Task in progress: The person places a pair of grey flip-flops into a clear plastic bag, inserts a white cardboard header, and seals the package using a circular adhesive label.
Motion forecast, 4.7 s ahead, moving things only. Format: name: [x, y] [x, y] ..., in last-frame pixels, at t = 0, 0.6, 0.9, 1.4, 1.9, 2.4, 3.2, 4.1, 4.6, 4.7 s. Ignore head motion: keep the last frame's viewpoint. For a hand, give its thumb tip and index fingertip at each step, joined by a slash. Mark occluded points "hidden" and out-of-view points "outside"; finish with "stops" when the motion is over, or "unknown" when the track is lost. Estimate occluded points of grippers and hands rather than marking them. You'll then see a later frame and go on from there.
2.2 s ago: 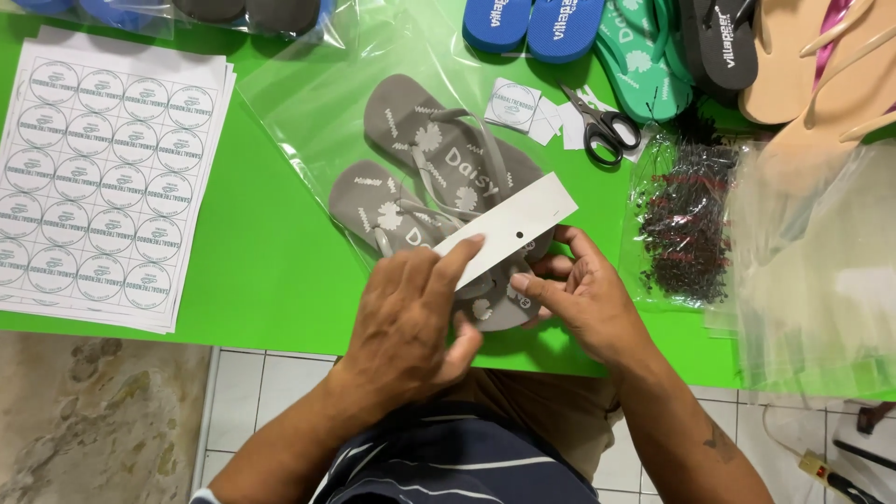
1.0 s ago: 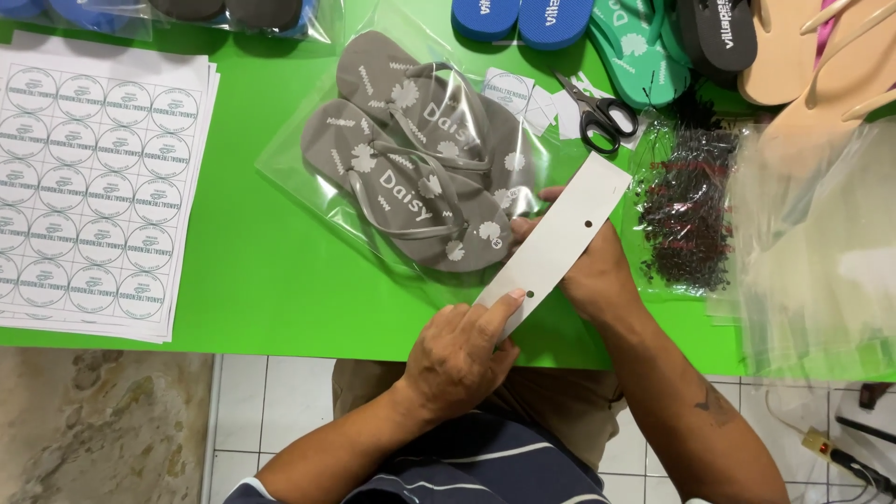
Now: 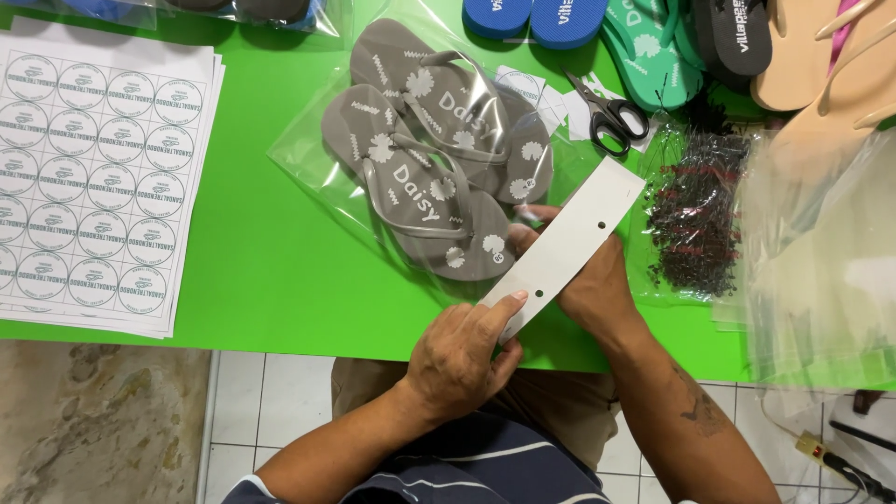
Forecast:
clear bag of grey flip-flops with white header: [451, 168] [447, 175] [451, 175] [447, 182] [447, 182] [447, 182] [451, 163] [444, 186] [448, 216] [447, 214]
left hand: [505, 329]/[515, 298] [529, 337]/[523, 303] [370, 150]/[315, 113] [350, 104]/[326, 114] [347, 106]/[328, 102] [352, 114]/[326, 97] [309, 106]/[304, 118] [333, 82]/[320, 106] [319, 84]/[323, 106] [324, 88]/[317, 108]
right hand: [514, 232]/[518, 215] [509, 290]/[498, 214] [484, 300]/[496, 206] [502, 281]/[501, 218] [501, 265]/[490, 211] [489, 283]/[488, 210] [502, 259]/[530, 253] [628, 192]/[611, 223] [617, 113]/[602, 163] [609, 110]/[597, 143]

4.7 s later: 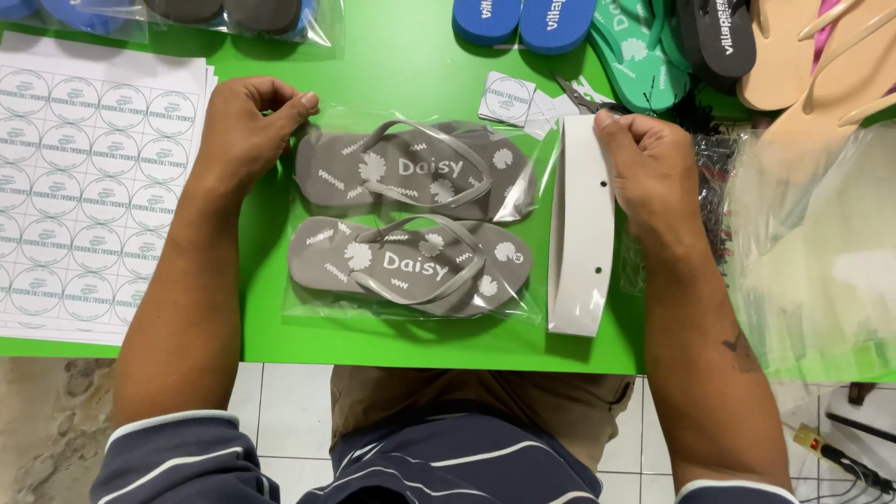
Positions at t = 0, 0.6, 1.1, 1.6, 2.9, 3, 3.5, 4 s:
clear bag of grey flip-flops with white header: [442, 218] [422, 217] [416, 221] stops
small paper label with round logo: [507, 98] [507, 98] [507, 98] [507, 98] [513, 95] [514, 95] [515, 87] [510, 60]
left hand: [317, 97]/[310, 117] [303, 320]/[297, 337] [244, 283]/[235, 309] [506, 92]/[496, 79] [499, 118]/[525, 77] [497, 115]/[525, 78] [505, 119]/[535, 66] [513, 40]/[508, 40]
right hand: [599, 113]/[588, 146] [576, 302]/[572, 299] [573, 300]/[573, 321] [596, 303]/[586, 322] stops

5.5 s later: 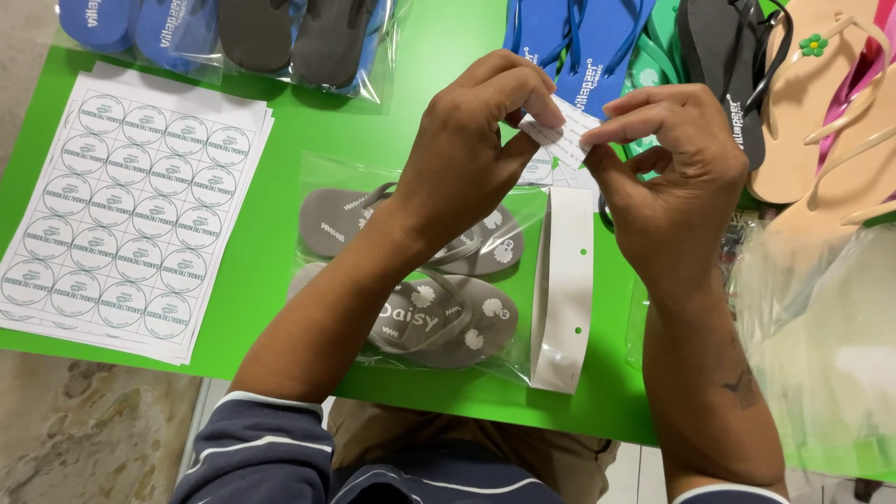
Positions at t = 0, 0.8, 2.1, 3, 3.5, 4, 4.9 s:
clear bag of grey flip-flops with white header: [437, 277] [437, 277] [437, 277] [437, 277] [437, 277] [437, 277] [442, 317]
small paper label with round logo: [563, 130] [581, 138] [564, 177] [545, 291] [489, 286] [484, 287] [488, 299]
left hand: [547, 120]/[553, 126] [557, 145]/[554, 90] [552, 154]/[560, 91] [530, 116]/[502, 117] [531, 124]/[498, 121] [525, 156]/[518, 95] [479, 203]/[471, 192]
right hand: [588, 128]/[590, 140] [625, 102]/[611, 140] [581, 170]/[596, 186] [578, 292]/[581, 313] [508, 279]/[522, 287] [618, 218]/[593, 249] [542, 235]/[557, 202]

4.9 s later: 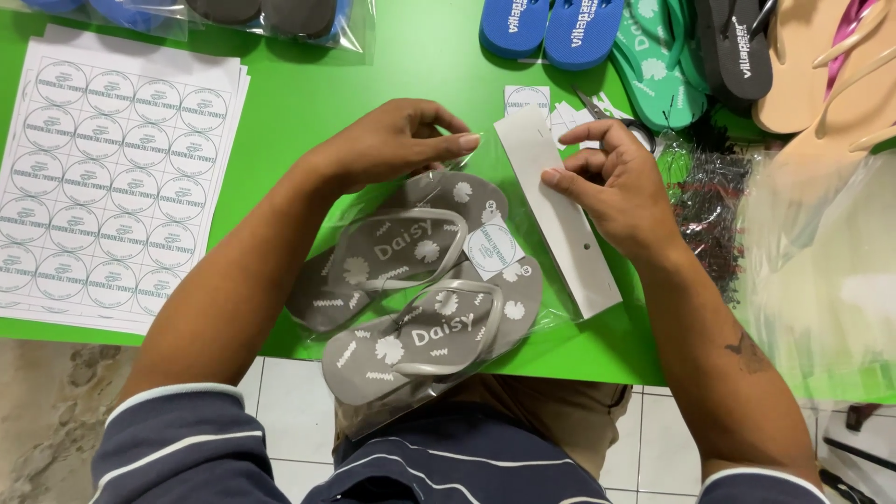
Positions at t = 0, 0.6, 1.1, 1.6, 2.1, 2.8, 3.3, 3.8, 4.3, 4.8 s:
clear bag of grey flip-flops with white header: [445, 273] [479, 245] [478, 244] [471, 241] [470, 253] [471, 245] [467, 238] [456, 240] [454, 229] [453, 219]
small paper label with round logo: [491, 248] [479, 182] [478, 186] [469, 181] [466, 190] [452, 190] [442, 183] [430, 186] [443, 171] [446, 165]
left hand: [476, 148]/[467, 140] [411, 109]/[409, 121] [405, 114]/[404, 108] [388, 116]/[386, 110] [502, 81]/[496, 57] [534, 85]/[515, 93] [510, 66]/[486, 79] [401, 85]/[357, 119] [361, 113]/[349, 115] [359, 104]/[346, 106]
right hand: [544, 179]/[557, 143] [564, 132]/[569, 128] [554, 121]/[555, 135] [559, 125]/[555, 140] [548, 134]/[541, 143] [556, 154]/[535, 171] [591, 322]/[594, 348] [614, 347]/[601, 380] [429, 414]/[399, 425] [410, 382]/[389, 389]

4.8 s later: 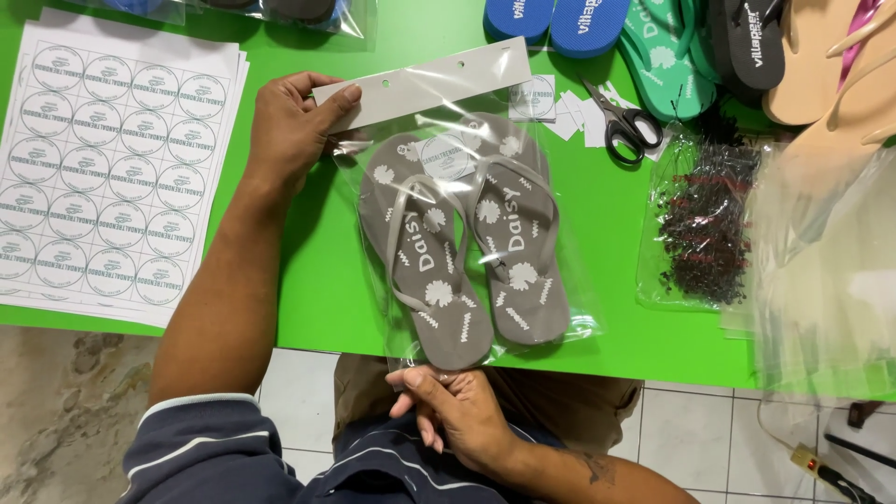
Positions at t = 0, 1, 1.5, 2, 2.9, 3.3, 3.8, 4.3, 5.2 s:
clear bag of grey flip-flops with white header: [455, 210] [471, 238] [464, 243] stops
small paper label with round logo: [448, 155] [465, 174] stops
blue flip-flop: [588, 25] [588, 25] [588, 25] [588, 25] [588, 25] [588, 25] [588, 25] [588, 25] outside
left hand: [360, 91]/[347, 94] [393, 111]/[384, 101] [399, 105]/[391, 96] [401, 97]/[389, 88] [378, 89]/[347, 55] [379, 79]/[347, 50] [379, 71]/[356, 48] [381, 77]/[363, 51] [388, 78]/[371, 53]
right hand: [410, 374]/[388, 381] [564, 124]/[603, 82] [573, 108]/[574, 101] [565, 104]/[563, 124] [580, 105]/[566, 127] [591, 108]/[590, 113] [617, 71]/[624, 75] [593, 0]/outside outside

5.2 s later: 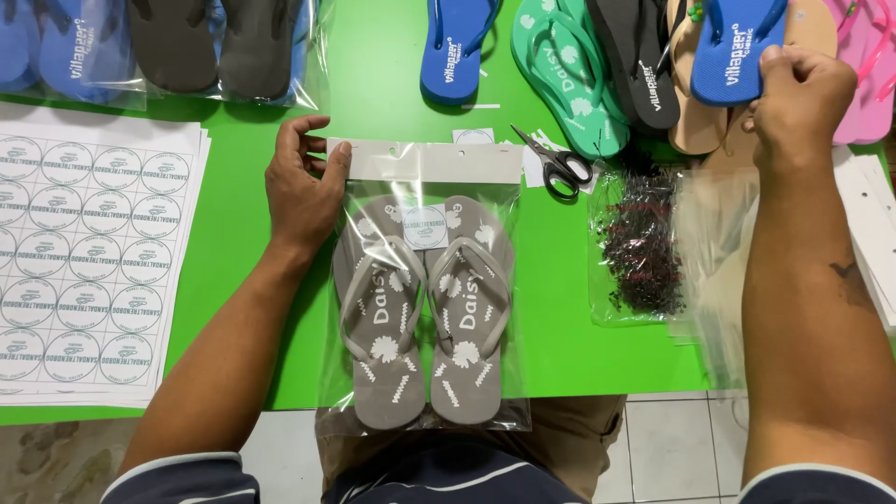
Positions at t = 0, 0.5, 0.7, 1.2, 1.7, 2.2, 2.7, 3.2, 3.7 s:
clear bag of grey flip-flops with white header: [424, 287] [424, 287] [424, 287] [424, 287] [424, 287] [424, 287] [422, 279] [379, 196] [397, 152]
small paper label with round logo: [424, 227] [424, 227] [424, 227] [424, 227] [424, 227] [424, 227] [423, 224] [367, 149] [384, 83]
blue flip-flop: [738, 45] [719, 51] stops
blue flip-flop: [458, 46] [458, 46] [458, 46] [481, 42] [678, 60] stops
left hand: [344, 145]/[327, 124] [343, 145]/[324, 125] [341, 147]/[324, 127] [341, 144]/[324, 124] [342, 145]/[327, 125] [351, 152]/[331, 131] [336, 156]/[346, 161] [247, 127]/[256, 132] [332, 138]/[328, 138]
right hand: [772, 45]/[755, 60] [557, 44]/[561, 55] [490, 57]/[492, 49] [491, 16]/[504, 14] [707, 31]/[714, 16] [642, 79]/[688, 41] [512, 176]/[520, 176] [486, 293]/[462, 248] [475, 260]/[459, 211]

